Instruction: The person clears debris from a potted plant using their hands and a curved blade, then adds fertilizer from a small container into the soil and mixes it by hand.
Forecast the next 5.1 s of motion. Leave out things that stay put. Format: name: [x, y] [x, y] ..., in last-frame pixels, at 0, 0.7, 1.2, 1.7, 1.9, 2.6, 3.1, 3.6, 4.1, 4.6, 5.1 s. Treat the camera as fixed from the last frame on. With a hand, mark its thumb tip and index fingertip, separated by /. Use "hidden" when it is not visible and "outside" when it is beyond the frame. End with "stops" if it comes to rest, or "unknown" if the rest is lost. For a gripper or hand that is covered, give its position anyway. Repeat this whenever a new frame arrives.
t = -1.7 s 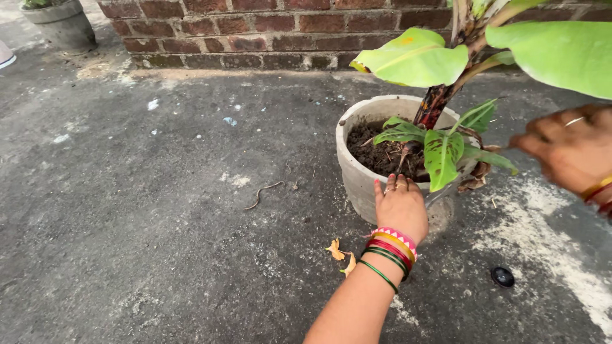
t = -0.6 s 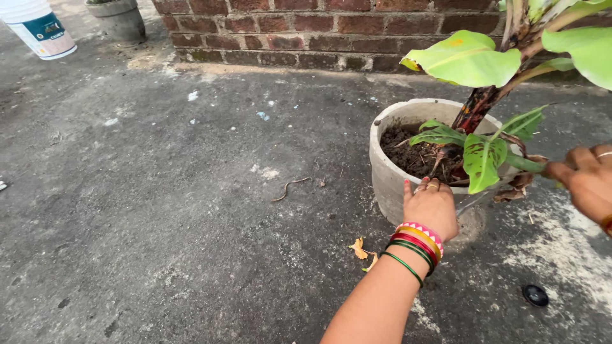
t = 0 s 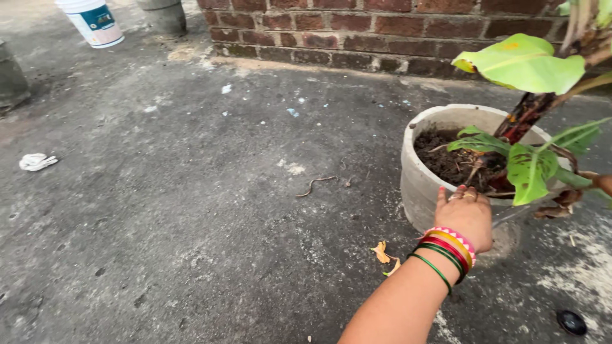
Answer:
curved sickle with wooden handle: [559, 183] [553, 183] [557, 185] [526, 194] [527, 202] [540, 203] [527, 194] [540, 193] [533, 188] [464, 179] [475, 188]
left hand: [480, 226]/[478, 196] [478, 227]/[474, 197] [476, 226]/[473, 193] [540, 226]/[524, 218] [535, 240]/[519, 231] [561, 244]/[526, 232] [475, 221]/[474, 211] [468, 201]/[471, 193] [470, 196]/[470, 196] [430, 197]/[432, 184] [443, 207]/[438, 200]

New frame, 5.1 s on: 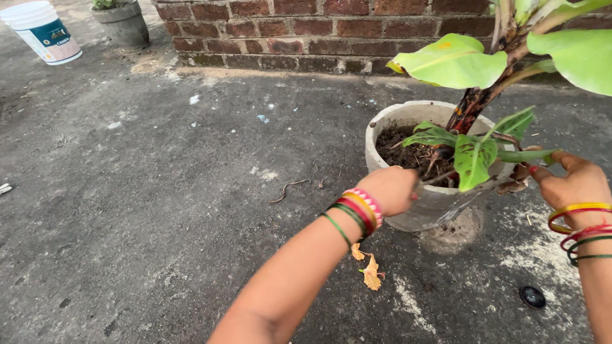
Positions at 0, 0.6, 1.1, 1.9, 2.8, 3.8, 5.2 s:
curved sickle with wooden handle: [440, 178] [495, 164] [485, 178] [472, 190] [458, 178] [480, 186] [458, 179]
left hand: [411, 198]/[407, 191] [448, 193]/[447, 193] [433, 197]/[432, 194] [435, 199]/[431, 197] [428, 191]/[428, 183] [438, 190]/[438, 191] [432, 184]/[432, 181]
right hand: [534, 171]/[555, 161] [533, 170]/[554, 159] [523, 171]/[549, 158] [520, 171]/[543, 158] stops

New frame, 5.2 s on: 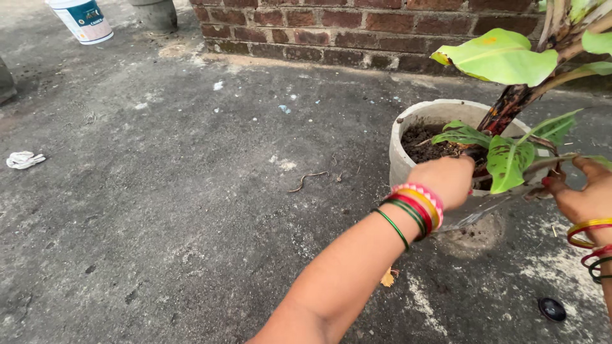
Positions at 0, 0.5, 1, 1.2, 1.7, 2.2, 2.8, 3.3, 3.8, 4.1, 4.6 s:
curved sickle with wooden handle: [486, 178] [507, 193] [499, 190] [483, 177] [482, 164] [471, 152] [431, 230] [408, 273] stops
left hand: [456, 182]/[456, 179] [463, 185]/[459, 187] [458, 182]/[455, 184] [455, 179]/[451, 167] [438, 177]/[435, 167] [420, 172]/[428, 168] [391, 229]/[396, 217] [395, 187]/[397, 185] [413, 150]/[414, 147] [421, 149]/[420, 152] [422, 153]/[421, 154]
right hand: [547, 180]/[576, 165] [546, 178]/[573, 160] [548, 177]/[574, 165] [555, 178]/[573, 165] [546, 175]/[548, 169] [566, 180]/[554, 180] [524, 236]/[527, 232] [439, 168]/[437, 156] [435, 158]/[425, 145] [445, 164]/[436, 152] [438, 155]/[441, 138]

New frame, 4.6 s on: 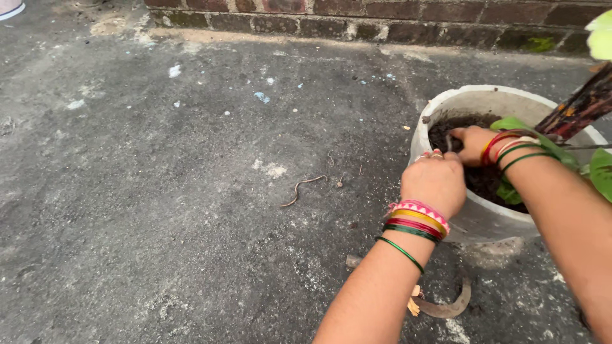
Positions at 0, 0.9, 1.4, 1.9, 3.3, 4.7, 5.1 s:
left hand: [449, 170]/[446, 169] [438, 179]/[436, 169] [444, 173]/[442, 173] [447, 171]/[440, 159] [469, 190]/[438, 154] unknown
right hand: [451, 157]/[452, 134] [477, 154]/[458, 137] [458, 138]/[458, 129] [439, 154]/[437, 149] [528, 204]/[531, 206] unknown

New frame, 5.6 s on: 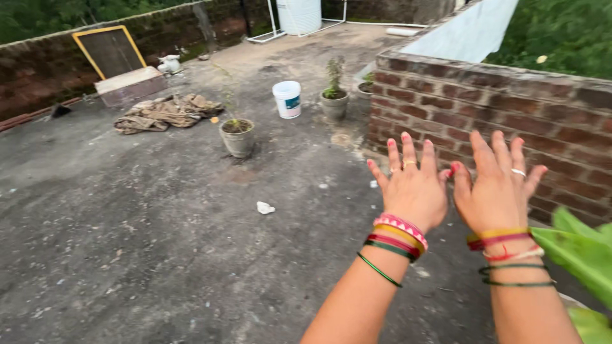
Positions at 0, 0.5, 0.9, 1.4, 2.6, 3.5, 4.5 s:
left hand: [447, 173]/[424, 141] [342, 117]/[325, 89] [327, 98]/[318, 75] [307, 53]/[302, 37] [305, 15]/[300, 6] [308, 15]/[302, 8] [293, 44]/[289, 41]
right hand: [456, 169]/[478, 135] [364, 111]/[381, 85] [338, 92]/[351, 71] [313, 52]/[319, 35] [309, 17]/[311, 6] [313, 17]/[317, 8] [296, 49]/[297, 46]

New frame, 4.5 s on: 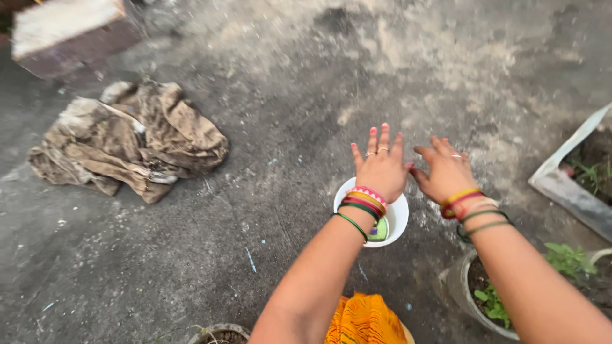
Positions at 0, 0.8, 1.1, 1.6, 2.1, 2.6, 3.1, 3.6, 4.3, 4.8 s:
small white tub with green and purple label: [379, 229] [366, 195] [355, 187] [355, 182] [417, 150] [611, 283] outside outside hidden hidden
left hand: [410, 165]/[397, 134] [345, 180]/[336, 164] [342, 183]/[333, 168] [345, 179]/[332, 167] [414, 152]/[395, 137] [606, 303]/[581, 222] outside unknown
right hand: [413, 173]/[418, 148] [353, 203]/[350, 194] [348, 195]/[347, 187] [358, 190]/[364, 186] [412, 173]/[422, 169] [581, 310]/[609, 315] outside unknown

